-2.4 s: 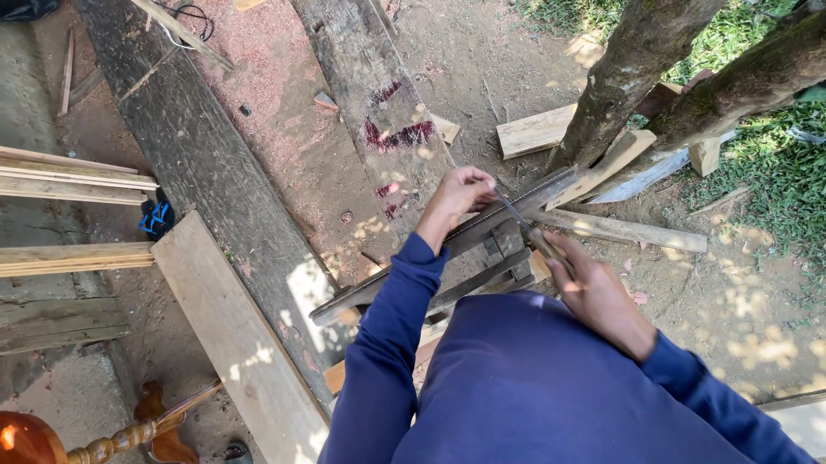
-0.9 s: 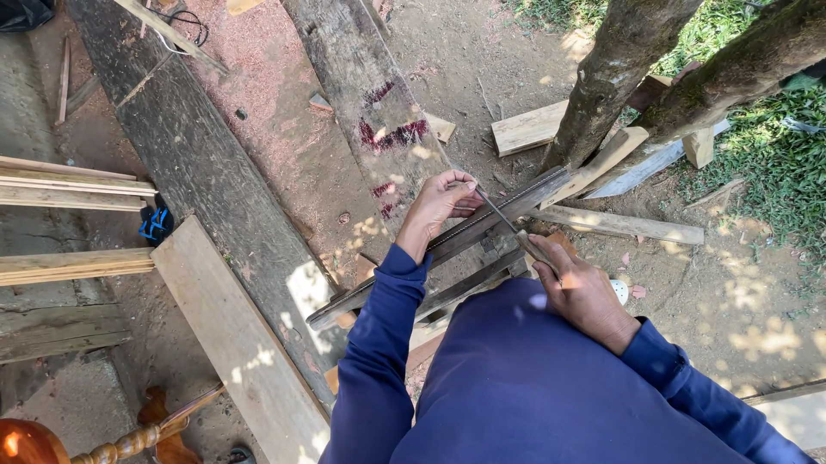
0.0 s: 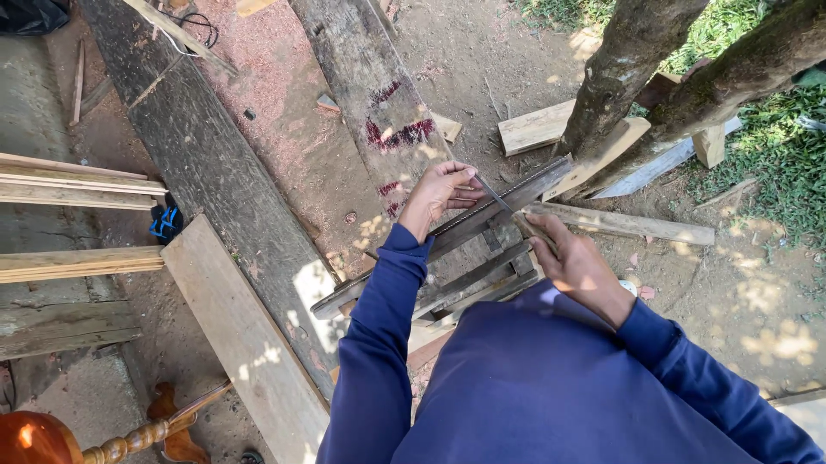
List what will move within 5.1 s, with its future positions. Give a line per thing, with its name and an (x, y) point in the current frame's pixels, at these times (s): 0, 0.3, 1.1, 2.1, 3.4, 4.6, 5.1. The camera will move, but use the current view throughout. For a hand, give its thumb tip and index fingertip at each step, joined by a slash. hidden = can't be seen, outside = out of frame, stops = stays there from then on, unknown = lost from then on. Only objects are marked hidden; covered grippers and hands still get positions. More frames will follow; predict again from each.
metal file with wooden handle: (515, 214) (522, 229) (503, 224) (520, 232) (507, 230) (501, 221) (502, 217)
left hand: (471, 169)/(473, 171) (475, 181)/(477, 182) (456, 178)/(462, 179) (475, 180)/(478, 181) (464, 184)/(467, 184) (461, 175)/(463, 178) (467, 177)/(470, 179)
right hand: (530, 245)/(530, 219) (545, 263)/(543, 235) (524, 261)/(516, 228) (539, 269)/(539, 237) (524, 266)/(519, 236) (520, 253)/(518, 225) (523, 251)/(521, 226)

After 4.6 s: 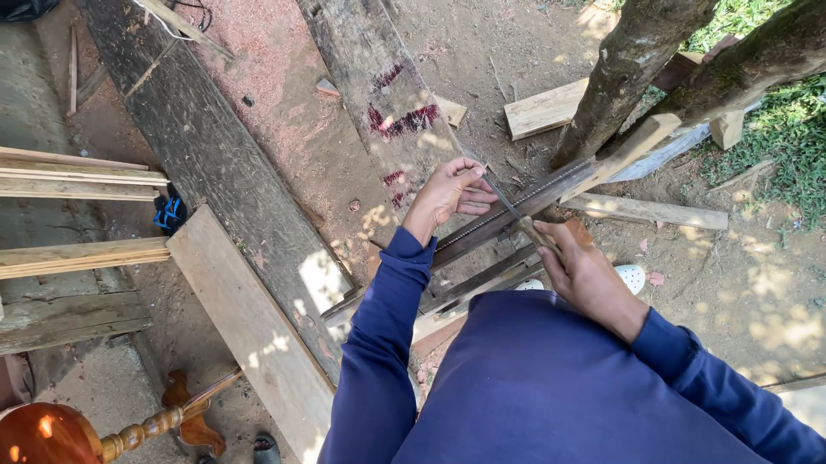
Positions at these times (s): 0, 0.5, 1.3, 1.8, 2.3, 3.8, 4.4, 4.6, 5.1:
metal file with wooden handle: (520, 218) (522, 213) (526, 227) (536, 228) (538, 229) (520, 208) (539, 226) (540, 226) (530, 214)
right hand: (540, 254)/(540, 224) (543, 252)/(543, 225) (546, 265)/(540, 231) (556, 270)/(556, 234) (560, 270)/(563, 239) (541, 241)/(541, 214) (561, 269)/(559, 233) (562, 266)/(561, 233) (554, 253)/(554, 223)

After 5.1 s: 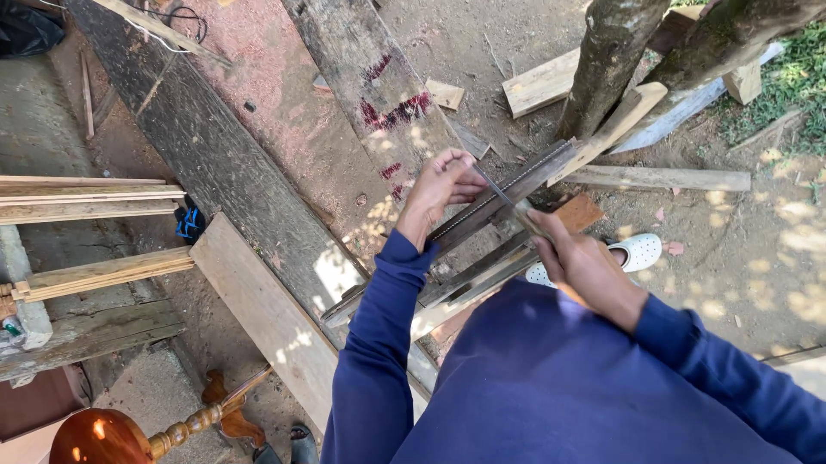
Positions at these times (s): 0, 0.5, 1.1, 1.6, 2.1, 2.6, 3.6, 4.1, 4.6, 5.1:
metal file with wooden handle: (515, 206) (528, 223) (517, 217) (524, 217) (532, 225) (525, 211) (515, 214) (526, 218) (512, 202) (503, 193)
right hand: (538, 246)/(536, 215) (547, 256)/(543, 228) (537, 254)/(533, 217) (548, 256)/(544, 223) (557, 262)/(550, 231) (547, 244)/(544, 215) (541, 253)/(533, 218) (549, 255)/(548, 225) (534, 235)/(531, 205) (526, 224)/(521, 197)

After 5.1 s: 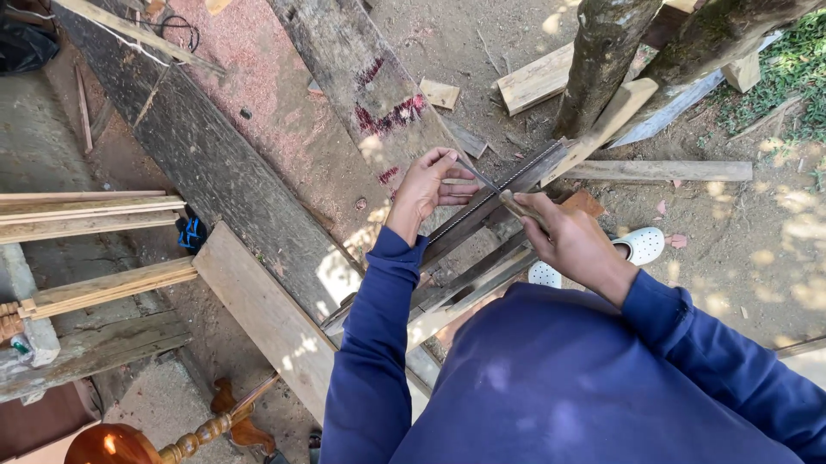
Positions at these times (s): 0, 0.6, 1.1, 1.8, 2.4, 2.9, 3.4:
metal file with wooden handle: (503, 196) (529, 214) (517, 203) (507, 198) (530, 215) (522, 205) (536, 219)
left hand: (457, 155)/(461, 158) (473, 164)/(477, 168) (471, 159)/(474, 161) (457, 154)/(461, 156) (473, 162)/(479, 166) (471, 157)/(475, 161) (486, 167)/(488, 170)
right hand: (527, 228)/(522, 200) (556, 251)/(548, 219) (543, 239)/(537, 209) (531, 235)/(524, 205) (555, 253)/(549, 222) (549, 242)/(543, 212) (561, 255)/(555, 223)

